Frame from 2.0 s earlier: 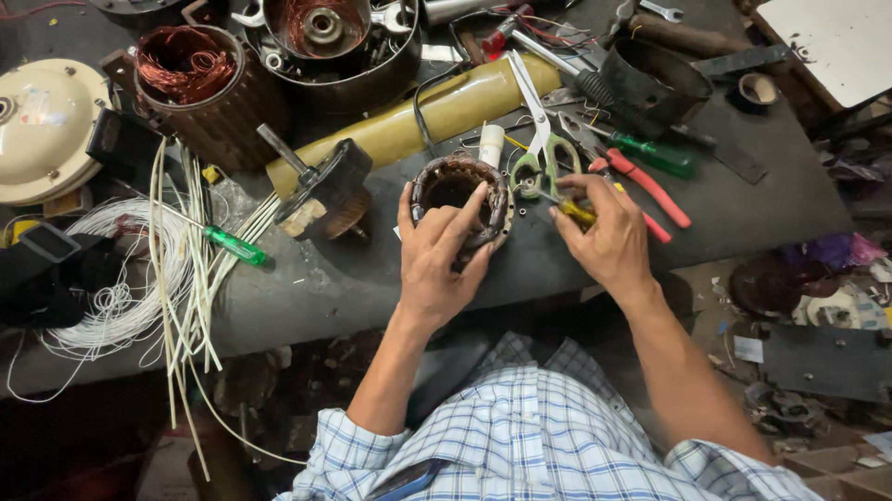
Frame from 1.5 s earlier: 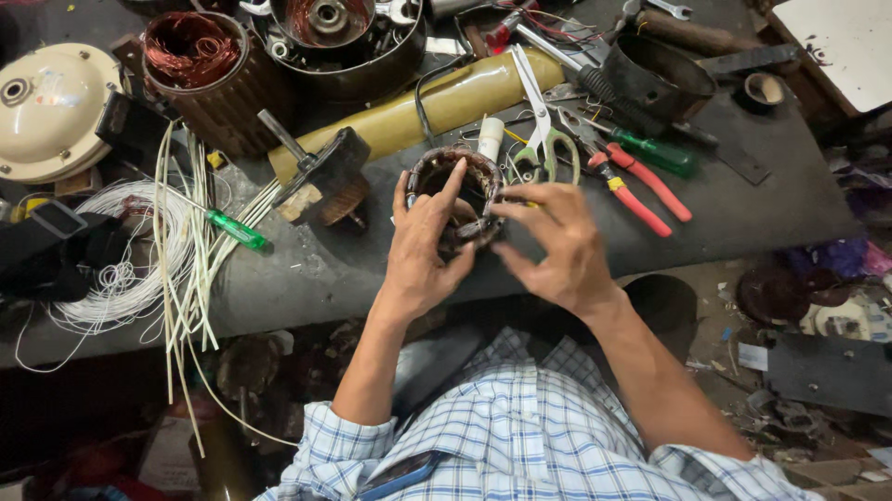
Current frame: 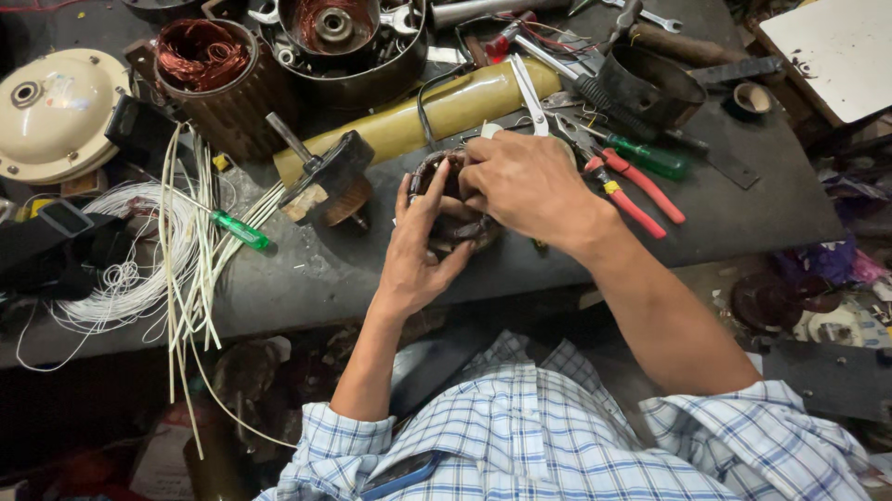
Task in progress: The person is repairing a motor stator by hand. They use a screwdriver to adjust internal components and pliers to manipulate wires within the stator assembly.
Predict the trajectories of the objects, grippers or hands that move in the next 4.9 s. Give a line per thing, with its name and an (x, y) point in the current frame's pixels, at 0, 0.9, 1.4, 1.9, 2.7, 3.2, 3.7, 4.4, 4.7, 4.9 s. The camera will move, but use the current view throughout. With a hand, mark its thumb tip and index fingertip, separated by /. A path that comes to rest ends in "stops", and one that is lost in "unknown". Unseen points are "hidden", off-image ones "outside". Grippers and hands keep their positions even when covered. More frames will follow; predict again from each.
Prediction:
left hand: (469, 246)/(446, 163) (464, 247)/(448, 164) (470, 245)/(446, 167) (472, 245)/(456, 171) (469, 241)/(441, 165) (469, 239)/(436, 162) (503, 225)/(461, 150) (496, 208)/(473, 115) (503, 218)/(484, 113) (508, 218)/(482, 116)
right hand: (476, 200)/(483, 192) (498, 227)/(487, 199) (494, 228)/(482, 204) (495, 217)/(475, 194) (533, 168)/(514, 144) (519, 216)/(511, 189) (505, 205)/(502, 176) (507, 202)/(510, 184) (512, 202)/(513, 185) (516, 195)/(514, 184)

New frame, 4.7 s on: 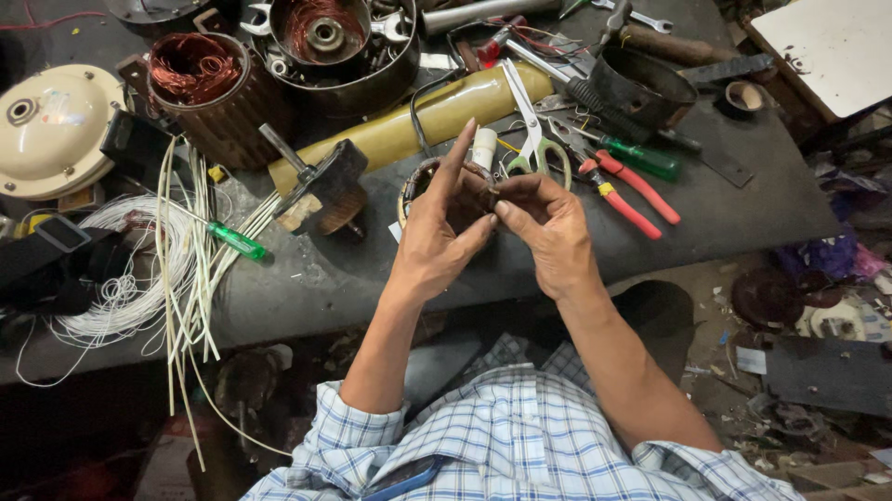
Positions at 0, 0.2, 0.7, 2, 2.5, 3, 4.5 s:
red-handled pliers: (609, 173) (609, 173) (609, 173) (609, 173) (609, 173) (624, 191) (554, 247)
left hand: (492, 226)/(468, 122) (497, 225)/(466, 125) (497, 230)/(464, 129) (489, 223)/(456, 124) (486, 243)/(463, 157) (470, 241)/(417, 180) (468, 248)/(416, 180)
right hand: (502, 208)/(502, 192) (506, 202)/(503, 190) (504, 204)/(497, 202) (551, 202)/(550, 179) (609, 216)/(626, 183) (649, 229)/(648, 212) (586, 295)/(550, 258)

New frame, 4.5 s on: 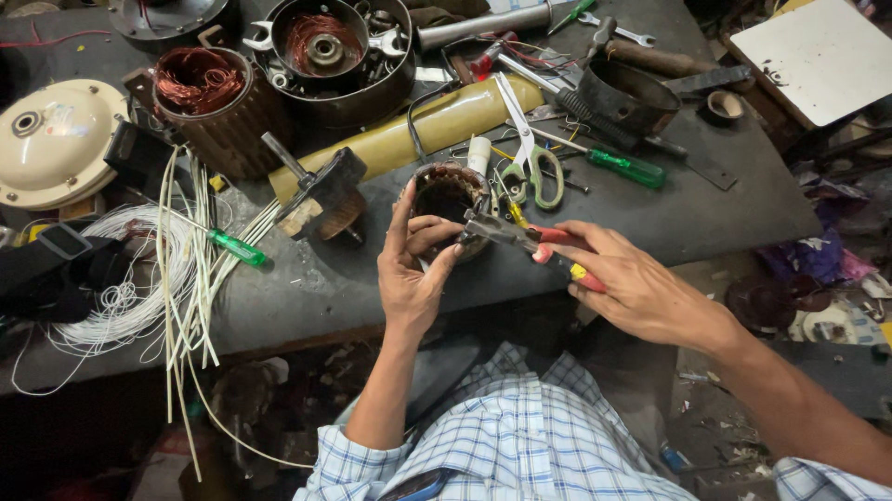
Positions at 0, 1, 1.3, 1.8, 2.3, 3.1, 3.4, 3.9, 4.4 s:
red-handled pliers: (544, 245) (539, 247) (545, 236) (544, 246) (547, 247) (560, 254) (558, 260) (550, 259) (545, 265)
left hand: (461, 250)/(410, 184) (469, 251)/(419, 185) (471, 252)/(423, 185) (463, 244)/(417, 181) (461, 236)/(422, 181) stops
right hand: (576, 292)/(540, 257) (586, 278)/(545, 256) (591, 273)/(551, 251) (589, 275)/(547, 261) (592, 278)/(552, 256) (585, 295)/(565, 262) (576, 308)/(558, 253) (584, 300)/(544, 268) (573, 306)/(544, 276)

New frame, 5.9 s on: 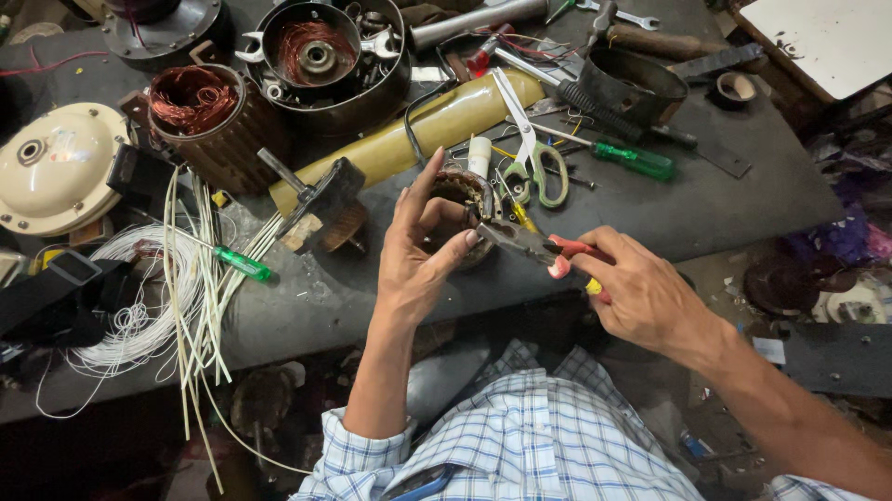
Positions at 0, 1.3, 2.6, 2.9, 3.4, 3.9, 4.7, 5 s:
red-handled pliers: (555, 255) (570, 194) (580, 197) (580, 197) (580, 197) (580, 197) (580, 197) (564, 181)
left hand: (480, 240)/(433, 151) (472, 224)/(455, 134) (474, 222)/(472, 136) (482, 219)/(480, 138) (480, 215)/(473, 137) (475, 217)/(451, 125) (475, 213)/(452, 124) (477, 231)/(466, 140)
right hand: (602, 291)/(563, 270) (577, 230)/(585, 185) (479, 218)/(487, 196) (484, 219)/(493, 196) (486, 217)/(493, 196) (488, 217)/(489, 198) (509, 201)/(509, 183) (573, 234)/(582, 184)

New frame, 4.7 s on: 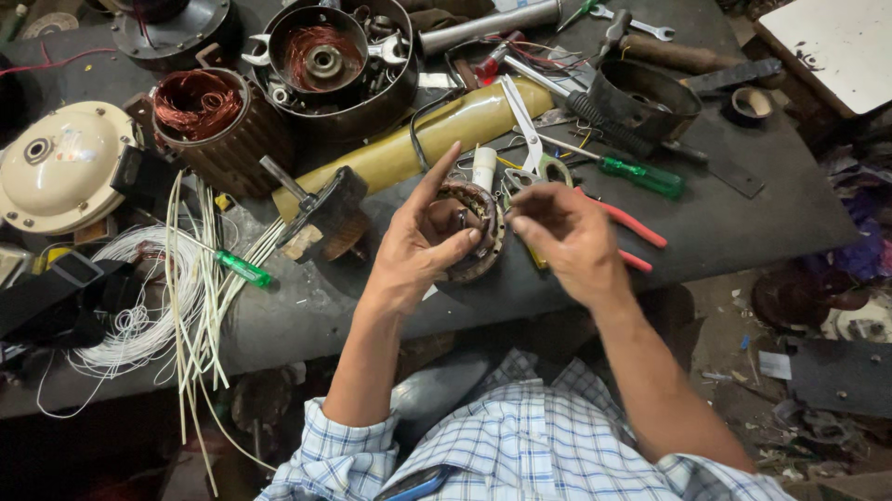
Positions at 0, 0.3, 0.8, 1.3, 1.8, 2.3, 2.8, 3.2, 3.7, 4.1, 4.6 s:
red-handled pliers: (592, 216) (569, 205) (589, 236) (567, 273) (565, 277) (556, 279) (557, 280) (562, 277) stops
left hand: (477, 239)/(455, 146) (478, 256)/(469, 163) (477, 258)/(459, 165) (480, 261)/(462, 168) (481, 268)/(464, 168) (480, 263)/(464, 168) (486, 266)/(466, 172) (482, 267)/(462, 172) (487, 271)/(470, 174) (482, 263)/(478, 173) (487, 256)/(464, 150)
right hand: (512, 225)/(512, 206) (578, 258)/(589, 208) (616, 269)/(601, 241) (595, 314)/(571, 270) (589, 315)/(561, 283) (588, 321)/(564, 291) (585, 320)/(563, 293) (582, 318)/(566, 284) (605, 316)/(566, 290) (605, 316)/(571, 288) (607, 304)/(572, 286)

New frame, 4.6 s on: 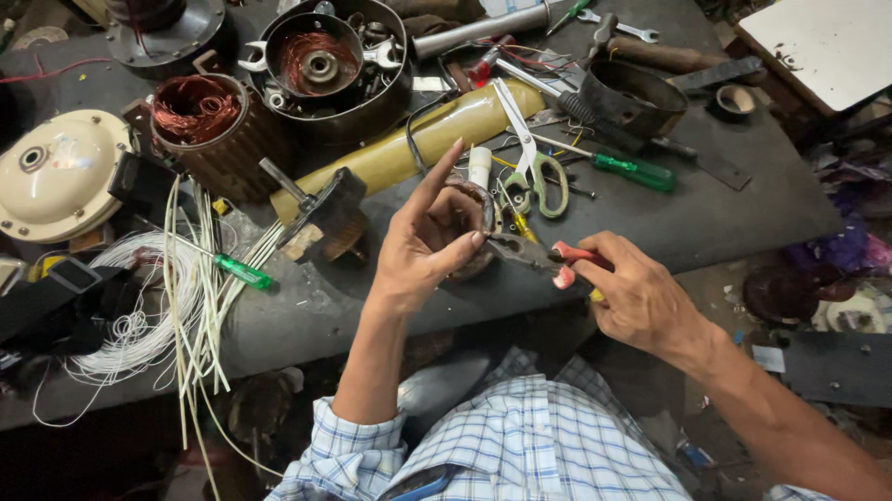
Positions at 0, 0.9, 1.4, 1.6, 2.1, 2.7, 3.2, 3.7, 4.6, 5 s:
red-handled pliers: (559, 262) (560, 258) (568, 252) (574, 260) (571, 280) (561, 257) (560, 241) (562, 234) (561, 229) (569, 246)
left hand: (485, 241)/(460, 139) (478, 239)/(454, 146) (470, 229)/(455, 145) (482, 228)/(463, 148) (472, 242)/(439, 164) (474, 248)/(434, 185) (480, 250)/(437, 189) (483, 255)/(431, 198) (479, 259)/(420, 198) (492, 261)/(446, 205)
right hand: (603, 289)/(567, 272) (600, 284)/(569, 270) (600, 286)/(572, 260) (581, 296)/(575, 270) (577, 320)/(571, 291) (574, 300)/(571, 275) (598, 278)/(571, 255) (603, 258)/(570, 239) (594, 243)/(561, 221) (599, 259)/(575, 247)

